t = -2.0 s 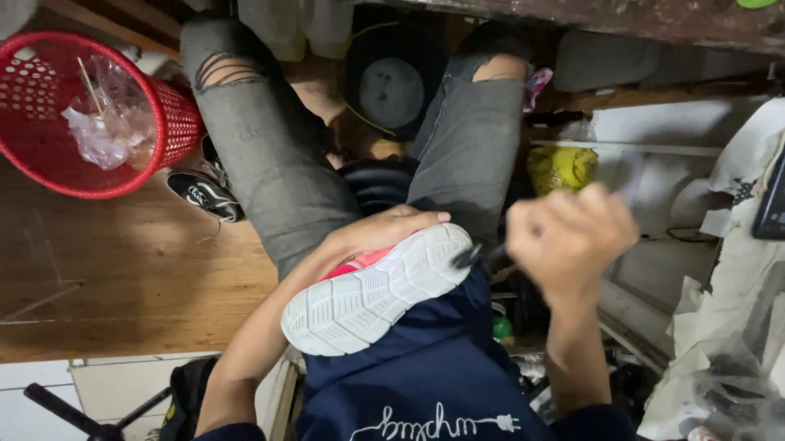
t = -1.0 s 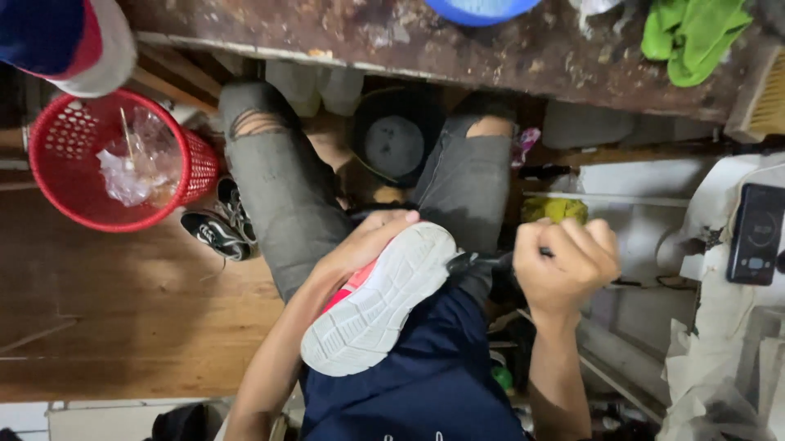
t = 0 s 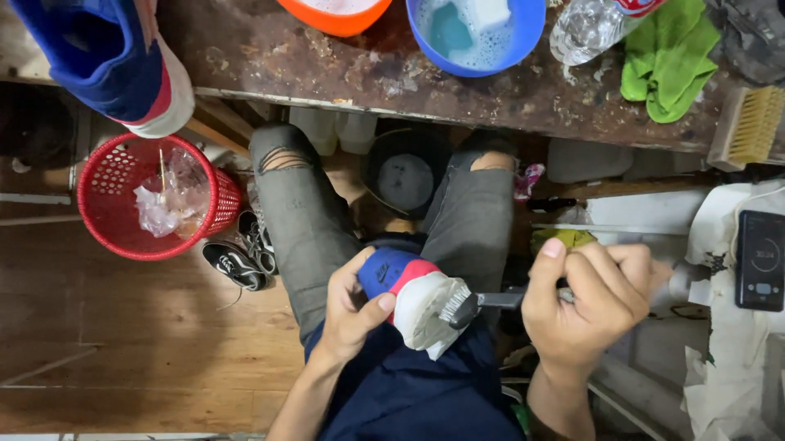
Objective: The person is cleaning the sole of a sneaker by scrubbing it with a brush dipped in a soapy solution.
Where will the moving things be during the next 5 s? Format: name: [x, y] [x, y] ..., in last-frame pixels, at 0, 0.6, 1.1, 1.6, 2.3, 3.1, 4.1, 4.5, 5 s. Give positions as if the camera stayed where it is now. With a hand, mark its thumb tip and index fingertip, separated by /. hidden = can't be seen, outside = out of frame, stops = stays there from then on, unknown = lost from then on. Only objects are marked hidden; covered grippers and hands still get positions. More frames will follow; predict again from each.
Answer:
blue and pink sneaker with white sole: [417, 298] [431, 314] [438, 311] [416, 306] [399, 275] [410, 273] [415, 280] [425, 285] [426, 302]
black scrubbing brush: [513, 300] [521, 364] [495, 387] [605, 171] outside outside [537, 6] [525, 111] [473, 272]
left hand: [393, 295]/[396, 275] [434, 289]/[399, 304] [440, 286]/[405, 302] [391, 262]/[382, 278] [383, 234]/[376, 255] [384, 228]/[378, 250] [370, 211]/[360, 239] [371, 191]/[365, 227] [429, 194]/[415, 231]
right hand: [567, 238]/[556, 294] [597, 328]/[588, 386] [578, 335]/[563, 343] [641, 109]/[611, 159] outside outside outside/[595, 17] [582, 29]/[593, 93] [517, 194]/[544, 266]

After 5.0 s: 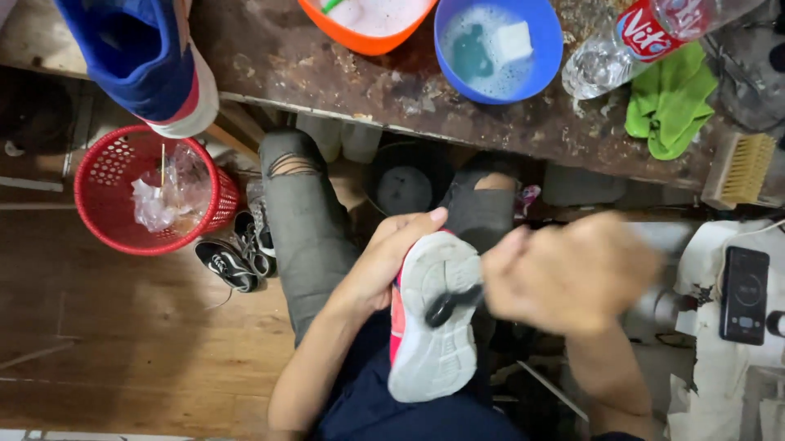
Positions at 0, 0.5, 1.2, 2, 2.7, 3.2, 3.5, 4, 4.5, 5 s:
blue and pink sneaker with white sole: [433, 316] [389, 337] [399, 337] [391, 335] [392, 340] [392, 339] [394, 338] [394, 333] [394, 337] [389, 333]
black scrubbing brush: [488, 292] [475, 285] [485, 321] [484, 320] [464, 327] [466, 316] [474, 305] [496, 285] [478, 331] [506, 315]
left hand: [442, 212]/[426, 247] [467, 277]/[459, 289] [471, 277]/[460, 290] [460, 270]/[450, 283] [465, 276]/[455, 290] [464, 275]/[457, 290] [462, 274]/[458, 287] [459, 270]/[455, 283] [462, 270]/[454, 284] [453, 261]/[442, 278]
right hand: [536, 221]/[557, 290] [470, 254]/[492, 282] [515, 276]/[514, 306] [525, 281]/[518, 310] [488, 273]/[492, 309] [494, 267]/[500, 302] [507, 264]/[505, 293] [525, 259]/[521, 291] [519, 288]/[513, 324] [554, 284]/[543, 321]

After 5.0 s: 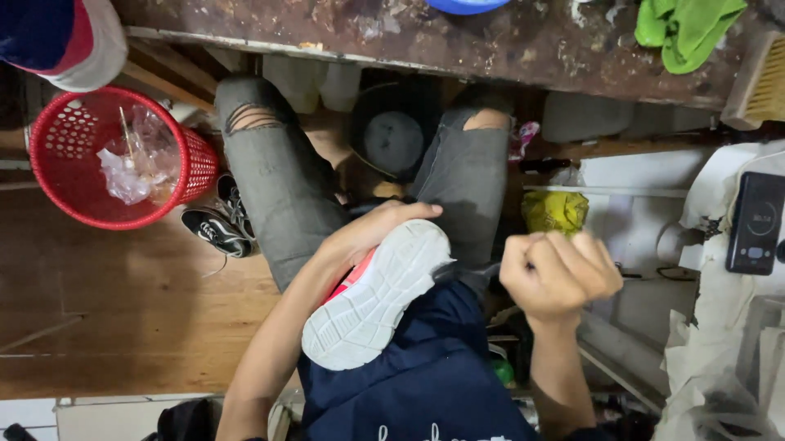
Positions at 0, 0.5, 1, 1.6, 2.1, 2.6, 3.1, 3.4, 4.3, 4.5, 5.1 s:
blue and pink sneaker with white sole: [374, 294] [399, 259] [411, 263] [404, 267] [409, 271] [400, 273] [402, 266] [404, 273] [406, 281] stops
black scrubbing brush: [494, 269] [546, 249] [513, 277] [475, 310] [534, 289] [485, 274] [478, 276] [465, 283] [460, 288] [480, 264] [485, 282]
left hand: [438, 213]/[429, 231] [398, 155]/[367, 192] [392, 189]/[371, 223] [374, 204]/[360, 235] [394, 180]/[368, 214] [455, 173]/[421, 204] [448, 177]/[445, 197] [456, 189]/[453, 205] [473, 192]/[447, 215] [466, 186]/[446, 211] [463, 190]/[441, 210]
right hand: [548, 231]/[536, 273] [633, 209]/[609, 254] [600, 238]/[582, 296] [549, 269]/[534, 316] [622, 247]/[598, 299] [548, 217]/[541, 275] [555, 205]/[537, 252] [596, 189]/[577, 230] [510, 227]/[513, 277] [532, 200]/[545, 255] [557, 217]/[562, 267]

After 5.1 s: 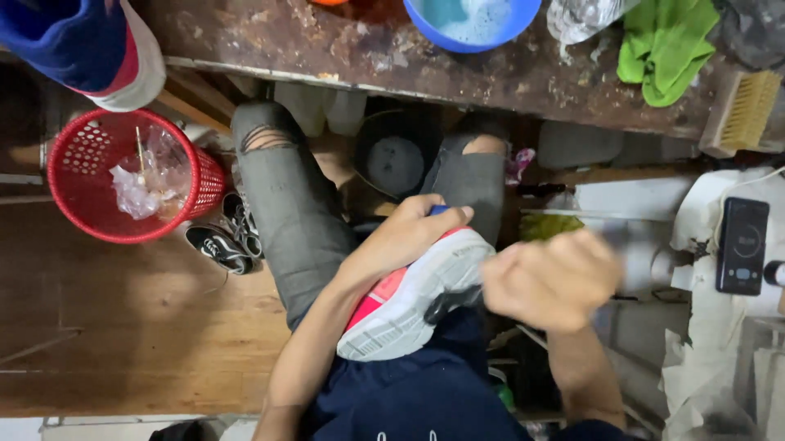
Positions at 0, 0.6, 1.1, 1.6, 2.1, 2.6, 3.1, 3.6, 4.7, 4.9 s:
blue and pink sneaker with white sole: [411, 290] [413, 284] [430, 279] [424, 282] [441, 281] [438, 276] [420, 287] [405, 278] stops
black scrubbing brush: [486, 293] [502, 307] [510, 325] [525, 300] [516, 331] [536, 299] [531, 320] [519, 261] [487, 299] [504, 292]
left hand: [466, 207]/[445, 225] [447, 203]/[415, 226] [420, 231]/[390, 257] [414, 235]/[392, 256] [441, 232]/[406, 253] [444, 229]/[402, 250] [490, 223]/[438, 233] [462, 208]/[429, 224] [453, 210]/[428, 226] [448, 214]/[427, 227]
right hand: [552, 233]/[558, 279] [590, 254]/[580, 325] [591, 249]/[576, 308] [608, 256]/[581, 309] [609, 279]/[601, 344] [617, 258]/[615, 329] [563, 294]/[606, 309] [579, 220]/[587, 276] [544, 256]/[553, 306] [563, 251]/[557, 303]

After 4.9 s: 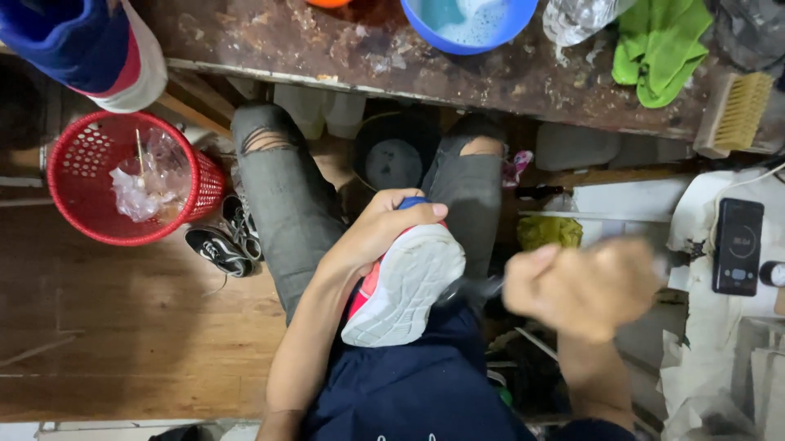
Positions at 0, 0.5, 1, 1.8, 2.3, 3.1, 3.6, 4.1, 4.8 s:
blue and pink sneaker with white sole: [404, 278] [407, 281] [399, 287] [407, 296] [410, 298] [395, 291] [412, 277] [416, 284] [416, 288]
black scrubbing brush: [500, 287] [516, 283] [502, 300] [482, 330] [517, 318] [551, 282] [526, 342] [538, 328] [514, 353]
left hand: [445, 211]/[424, 225] [452, 215]/[418, 229] [444, 224]/[406, 239] [453, 235]/[417, 248] [457, 237]/[422, 249] [429, 230]/[385, 246] [417, 245]/[375, 261] [419, 257]/[375, 267] [421, 262]/[378, 271]
right hand: [558, 246]/[553, 297] [577, 238]/[575, 295] [578, 252]/[560, 306] [545, 298]/[549, 337] [605, 274]/[631, 367] [640, 246]/[613, 288] [633, 283]/[603, 321] [643, 280]/[615, 318] [622, 309]/[598, 347]

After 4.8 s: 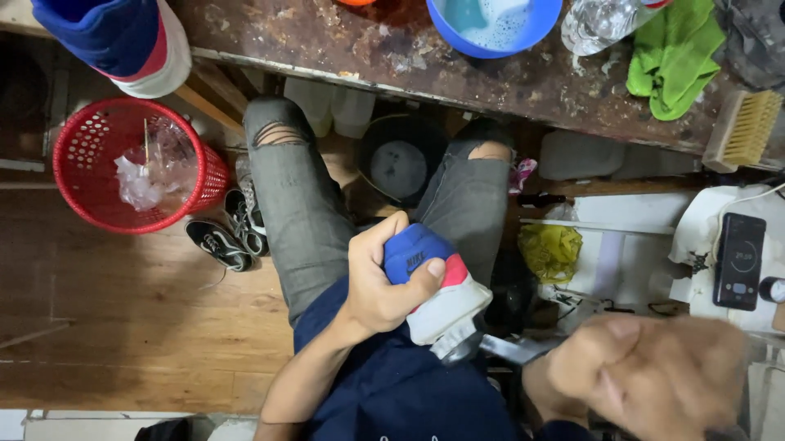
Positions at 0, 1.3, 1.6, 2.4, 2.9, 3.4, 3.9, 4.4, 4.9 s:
blue and pink sneaker with white sole: [435, 284] [434, 269] [429, 270] [432, 276] [442, 281] [457, 273] [436, 286] [449, 277] [454, 276]
black scrubbing brush: [530, 353] [562, 303] [556, 309] [518, 363] [554, 334] [524, 330] [508, 301] [505, 308] [482, 320]
left hand: [441, 259]/[397, 266] [437, 261]/[391, 264] [430, 269]/[379, 270] [429, 282]/[382, 274] [444, 270]/[393, 268] [430, 264]/[406, 265] [394, 283]/[378, 293] [420, 275]/[401, 294] [424, 268]/[410, 292]
right hand: [642, 312]/[614, 350] [648, 266]/[618, 292] [655, 283]/[629, 326] [621, 327]/[604, 371] [673, 291]/[654, 354] [605, 276]/[595, 338] [527, 256]/[541, 302] [548, 276]/[538, 320] [530, 273]/[523, 315]

